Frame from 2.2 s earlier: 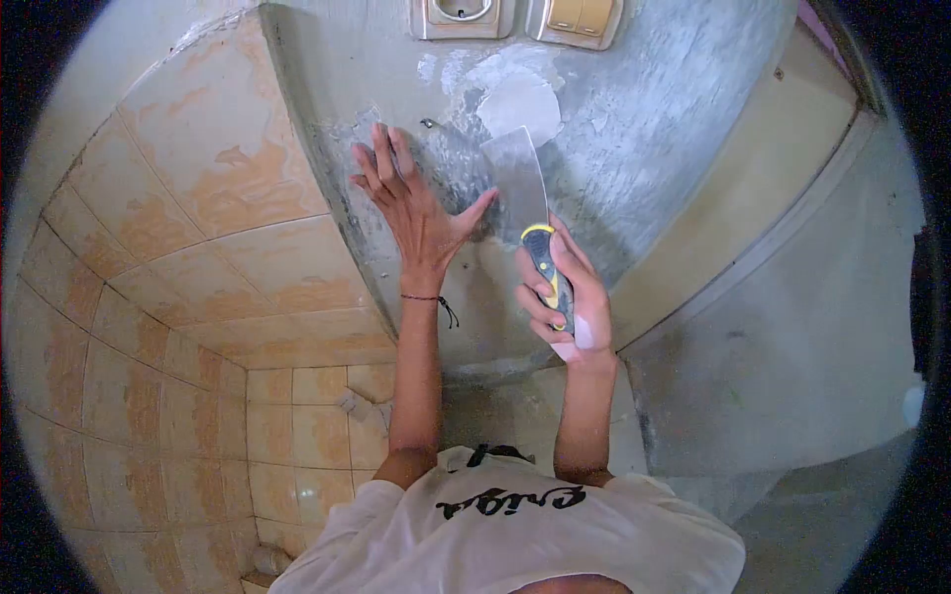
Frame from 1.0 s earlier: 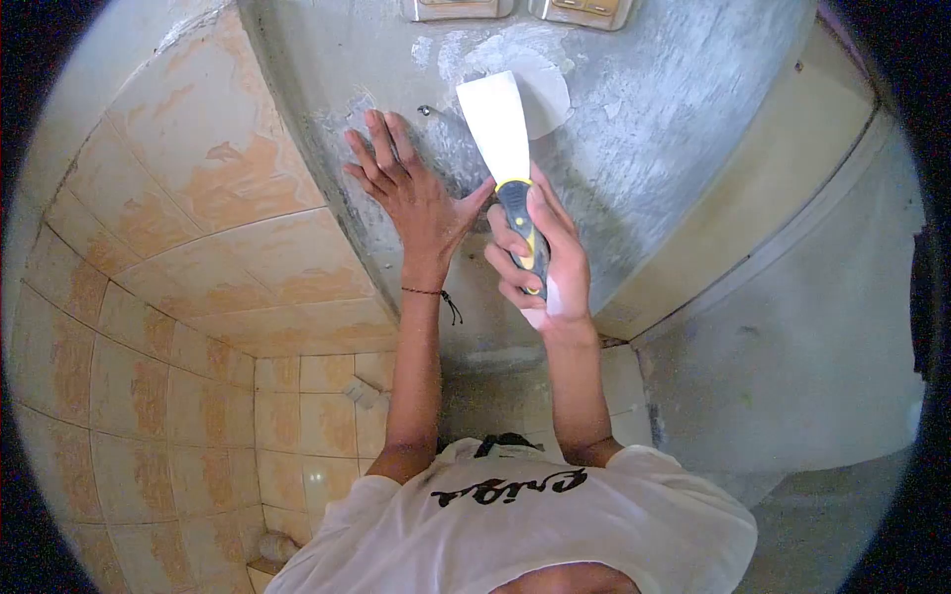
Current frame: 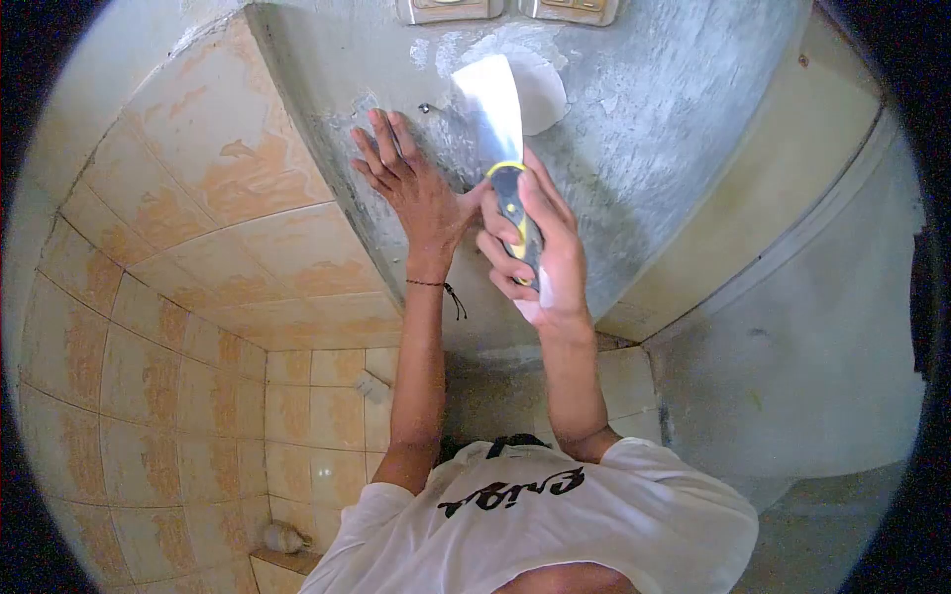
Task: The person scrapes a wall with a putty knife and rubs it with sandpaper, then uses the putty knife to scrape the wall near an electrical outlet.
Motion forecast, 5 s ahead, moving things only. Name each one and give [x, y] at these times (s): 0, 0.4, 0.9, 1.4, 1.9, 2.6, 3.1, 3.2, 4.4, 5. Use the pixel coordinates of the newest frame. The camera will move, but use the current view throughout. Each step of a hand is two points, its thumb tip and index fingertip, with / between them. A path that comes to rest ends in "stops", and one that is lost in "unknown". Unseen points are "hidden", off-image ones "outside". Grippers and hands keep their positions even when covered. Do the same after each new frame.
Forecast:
putty knife with gray and yellow handle: [505, 171] [527, 191] [497, 173] [511, 203] [469, 236] [413, 188] stops
right hand: [536, 173]/[501, 137] [548, 191]/[514, 157] [525, 176]/[491, 140] [538, 205]/[508, 204] [476, 257]/[466, 209] [427, 188]/[409, 152] [426, 191]/[416, 147] [421, 182]/[410, 141] [420, 183]/[414, 140] unknown

